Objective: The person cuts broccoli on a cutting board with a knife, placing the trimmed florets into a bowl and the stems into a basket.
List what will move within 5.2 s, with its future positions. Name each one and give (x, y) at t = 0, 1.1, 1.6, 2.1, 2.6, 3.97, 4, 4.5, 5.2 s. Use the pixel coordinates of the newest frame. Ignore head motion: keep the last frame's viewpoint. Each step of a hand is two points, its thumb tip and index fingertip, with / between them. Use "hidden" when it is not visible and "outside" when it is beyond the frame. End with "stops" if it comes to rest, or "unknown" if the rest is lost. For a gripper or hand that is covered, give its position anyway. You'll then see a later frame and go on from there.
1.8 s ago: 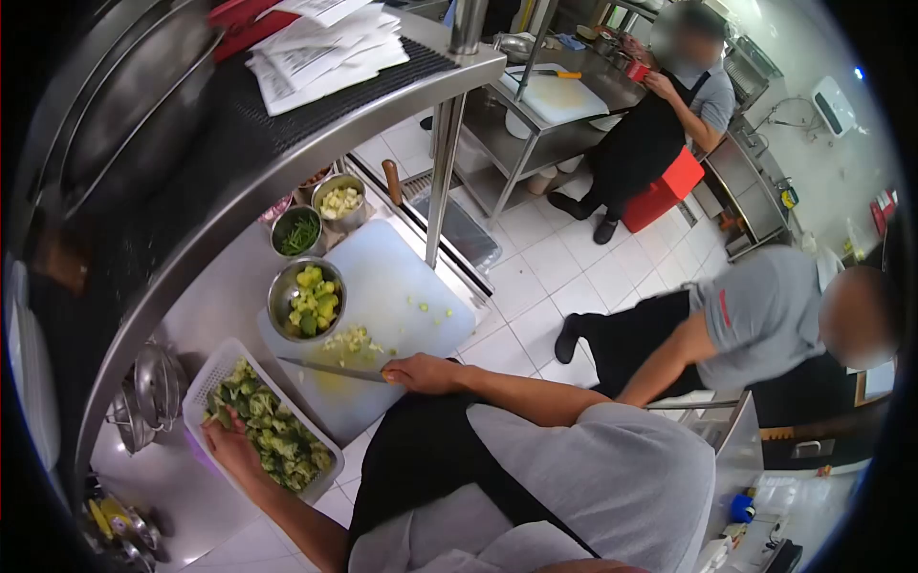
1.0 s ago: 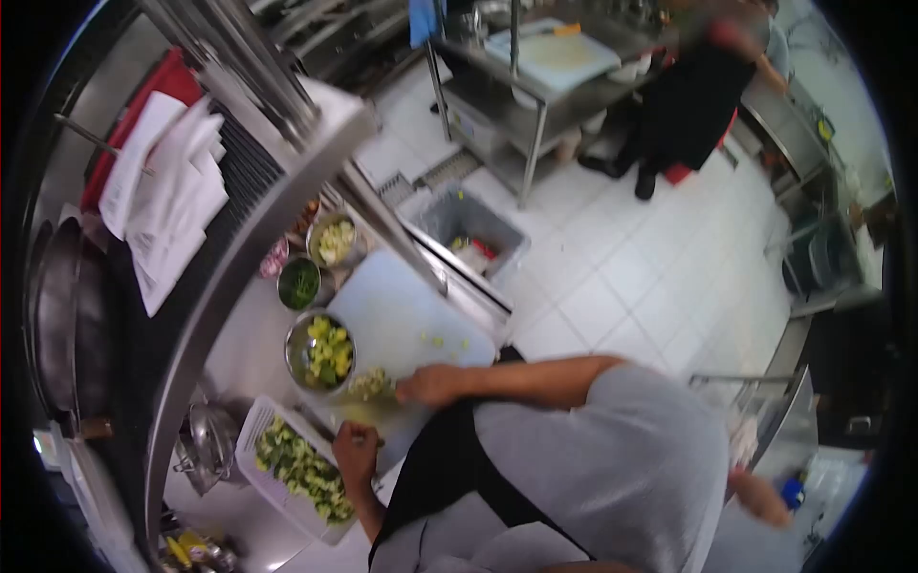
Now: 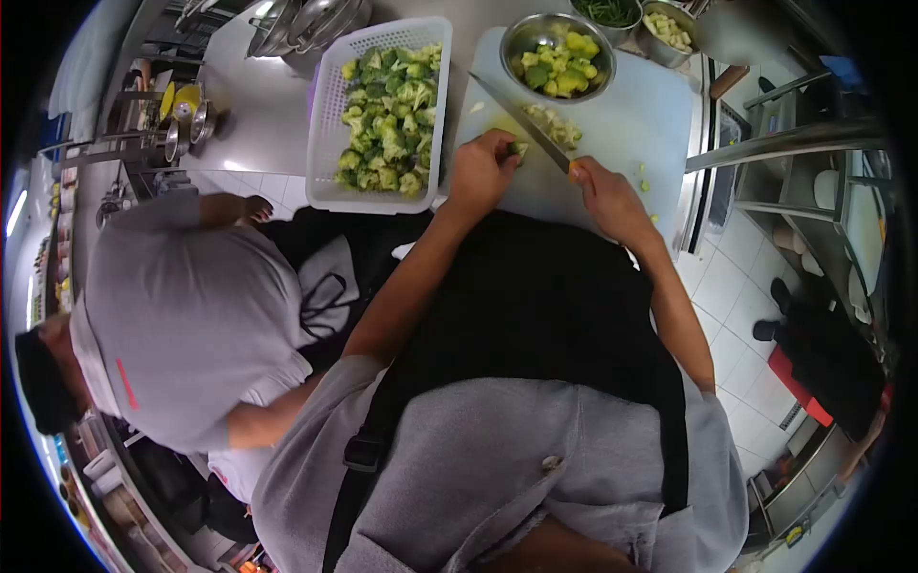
broccoli floret: (516, 149) (396, 74) hidden hidden hidden hidden hidden hidden hidden
broccoli floret: hidden hidden hidden (349, 69) (390, 95) hidden hidden hidden hidden
left hand: (517, 159)/(510, 144) (411, 81)/(396, 75) (369, 91)/(367, 80) (359, 84)/(355, 72) (373, 110)/(395, 63) (342, 77)/(338, 71) (341, 81)/(337, 77) (347, 67)/(342, 69) (362, 97)/(359, 97)

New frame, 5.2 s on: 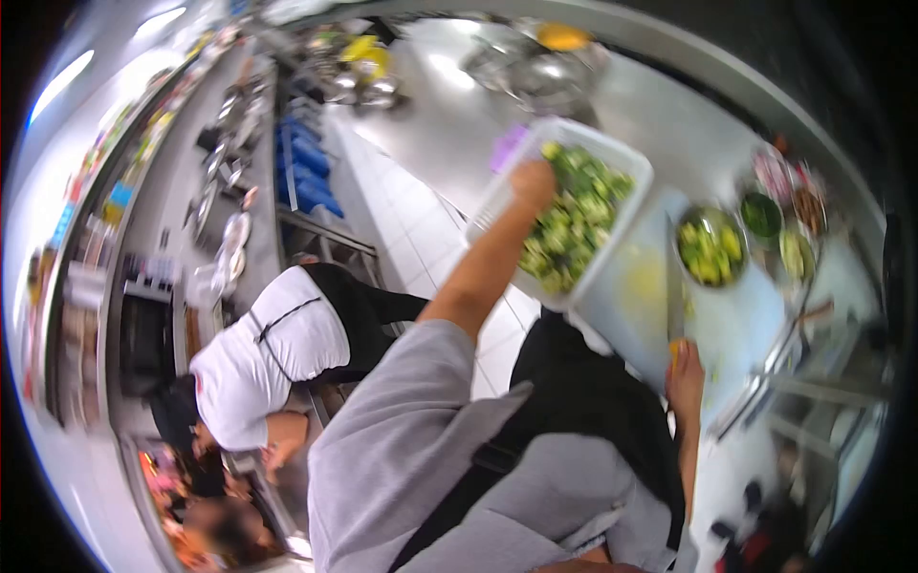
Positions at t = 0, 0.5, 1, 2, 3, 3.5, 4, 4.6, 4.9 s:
chef's knife with orange handle: (676, 304) (672, 300) (674, 301) (664, 302) (665, 296) (657, 295) (656, 309) (668, 315) (661, 310)
broccoli floret: hidden (584, 176) (633, 237) (645, 308) (588, 183) hidden hidden hidden hidden
broccoli floret: hidden hidden hidden hidden hidden (586, 202) (541, 156) (640, 307) (644, 311)
left hand: (542, 179)/(539, 177) (581, 183)/(580, 167) (621, 245)/(622, 221) (645, 320)/(641, 305) (593, 193)/(585, 175) (587, 210)/(581, 191) (546, 169)/(544, 144) (637, 318)/(642, 300) (641, 320)/(646, 303)
right hand: (676, 351)/(677, 340) (684, 342)/(674, 343) (682, 346)/(679, 347) (672, 349)/(671, 348) (667, 343)/(664, 342) (655, 342)/(655, 343) (649, 361)/(652, 363) (668, 359)/(665, 361) (660, 357)/(658, 358)

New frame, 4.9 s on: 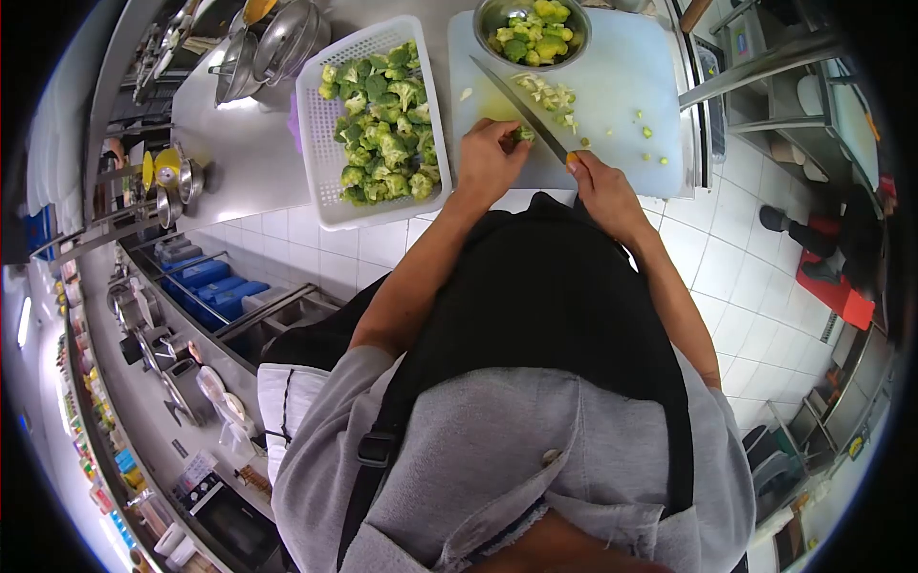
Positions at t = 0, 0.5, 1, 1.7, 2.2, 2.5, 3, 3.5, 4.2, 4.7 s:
chef's knife with orange handle: (535, 120) (534, 126) (525, 114) (526, 113) (526, 112) (523, 119) (533, 124) (536, 126) (528, 141) (545, 137)
broccoli floret: (522, 135) (521, 133) (419, 92) hidden hidden hidden hidden hidden hidden hidden
broccoli floret: hidden hidden hidden hidden (349, 92) (389, 90) (495, 122) (497, 127) (482, 120) (503, 134)
left hand: (527, 145)/(516, 127) (530, 141)/(517, 133) (426, 100)/(413, 89) (394, 99)/(387, 88) (346, 87)/(338, 87) (375, 92)/(386, 63) (490, 133)/(492, 110) (482, 120)/(487, 110) (473, 115)/(472, 109) (510, 140)/(500, 124)
right hand: (574, 161)/(575, 163) (574, 173)/(576, 172) (563, 158)/(563, 157) (563, 155)/(564, 156) (562, 156)/(564, 155) (553, 161)/(555, 158) (569, 168)/(566, 159) (587, 196)/(584, 167) (588, 215)/(586, 181) (588, 200)/(584, 177)

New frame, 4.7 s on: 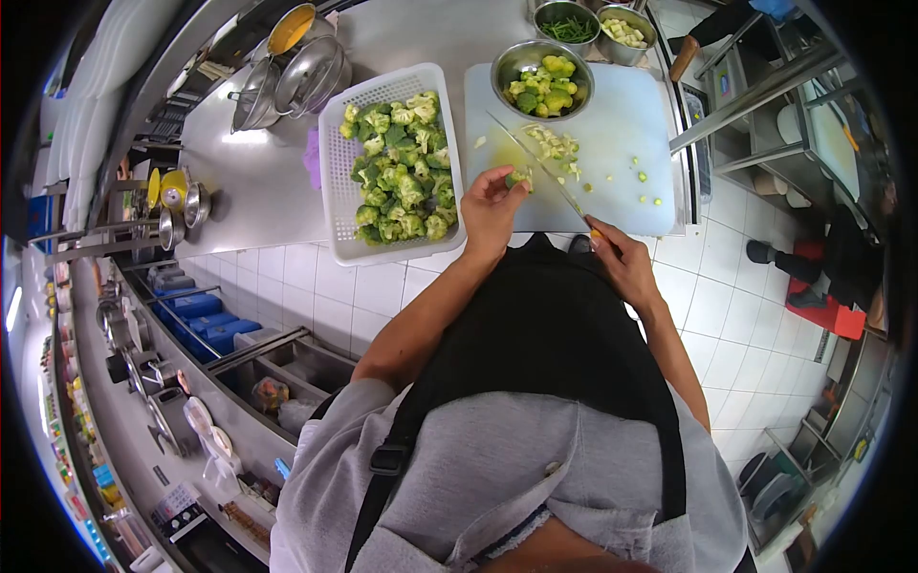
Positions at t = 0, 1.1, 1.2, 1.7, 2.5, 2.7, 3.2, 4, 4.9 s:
chef's knife with orange handle: (555, 182) (548, 200) (549, 199) (557, 183) (553, 183) (553, 181) (542, 190) (550, 184) (531, 174)
broccoli floret: (518, 179) (515, 187) (514, 187) (525, 184) (370, 114) hidden hidden hidden hidden
broccoli floret: hidden hidden hidden hidden hidden hidden (387, 134) (523, 184) (525, 203)
left hand: (524, 184)/(515, 170) (528, 190)/(512, 180) (528, 189)/(511, 180) (512, 181)/(522, 170) (385, 114)/(378, 110) (409, 147)/(397, 140) (391, 142)/(383, 133) (515, 195)/(513, 177) (534, 208)/(525, 197)
right hand: (593, 238)/(589, 218) (593, 249)/(591, 233) (591, 246)/(588, 231) (597, 224)/(591, 223) (591, 225)/(591, 235) (590, 226)/(590, 236) (585, 232)/(582, 232) (589, 227)/(585, 221) (568, 214)/(563, 212)

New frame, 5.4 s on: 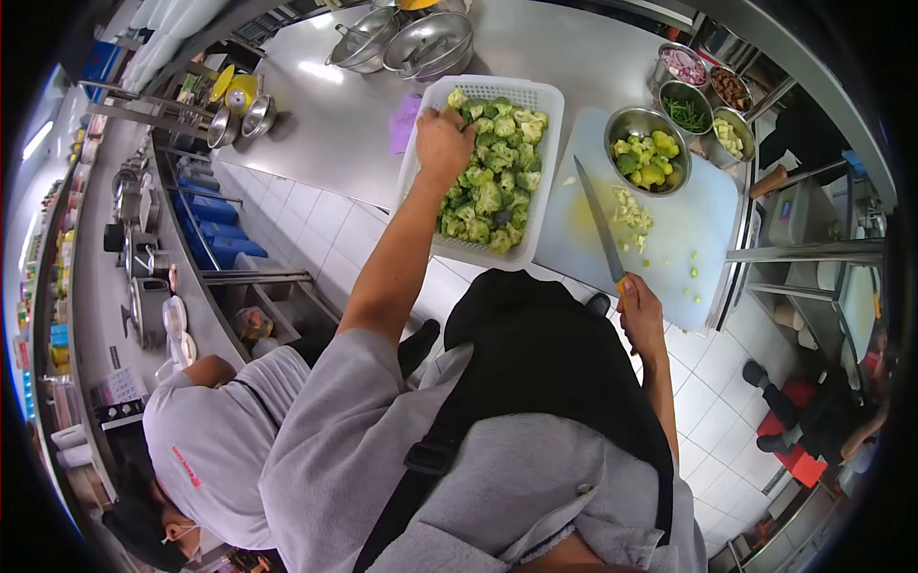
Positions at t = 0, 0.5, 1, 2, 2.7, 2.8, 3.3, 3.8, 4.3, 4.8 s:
chef's knife with orange handle: (605, 233) (608, 234) (598, 237) (614, 261) (624, 250) (619, 248) (610, 263) (609, 246) stops
broccoli floret: hidden hidden (531, 172) (590, 215) (597, 239) (591, 246) (587, 252) (482, 114) hidden hidden
left hand: (473, 127)/(460, 123) (478, 151)/(472, 150) (526, 166)/(530, 163) (587, 221)/(591, 212) (598, 250)/(596, 232) (591, 257)/(594, 241) (587, 261)/(591, 249) (490, 117)/(483, 103) (505, 146)/(494, 148) (505, 149)/(503, 130)
right hand: (629, 282)/(621, 281) (631, 284)/(623, 282) (625, 288)/(617, 280) (638, 334)/(643, 310) (634, 305)/(633, 291) (634, 309)/(631, 296) (629, 313)/(626, 307) (630, 293)/(620, 290) stops

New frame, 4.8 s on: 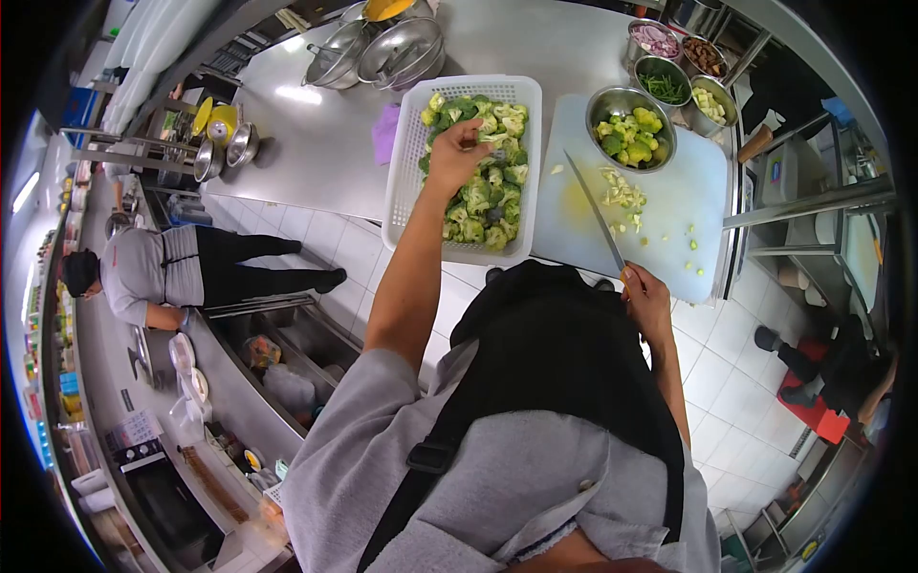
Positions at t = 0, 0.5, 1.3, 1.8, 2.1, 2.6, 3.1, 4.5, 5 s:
chef's knife with orange handle: (604, 225) (607, 227) (629, 252) (617, 253) (619, 248) (622, 251) (619, 250) (622, 236) (605, 243)
broccoli floret: (485, 140) (571, 196) (594, 230) (589, 225) (591, 226) (594, 231) (600, 235) hidden hidden
left hand: (489, 145)/(484, 127) (555, 185)/(576, 187) (579, 217)/(592, 222) (580, 203)/(588, 215) (583, 210)/(589, 219) (600, 244)/(590, 226) (604, 247)/(596, 228) (481, 161)/(476, 154) (496, 152)/(499, 147)
right hand: (628, 271)/(621, 267) (628, 273)/(626, 267) (645, 299)/(643, 285) (650, 318)/(649, 299) (649, 313)/(649, 295) (651, 311)/(649, 296) (647, 315)/(649, 296) (647, 286)/(638, 285) (637, 291)/(630, 293)

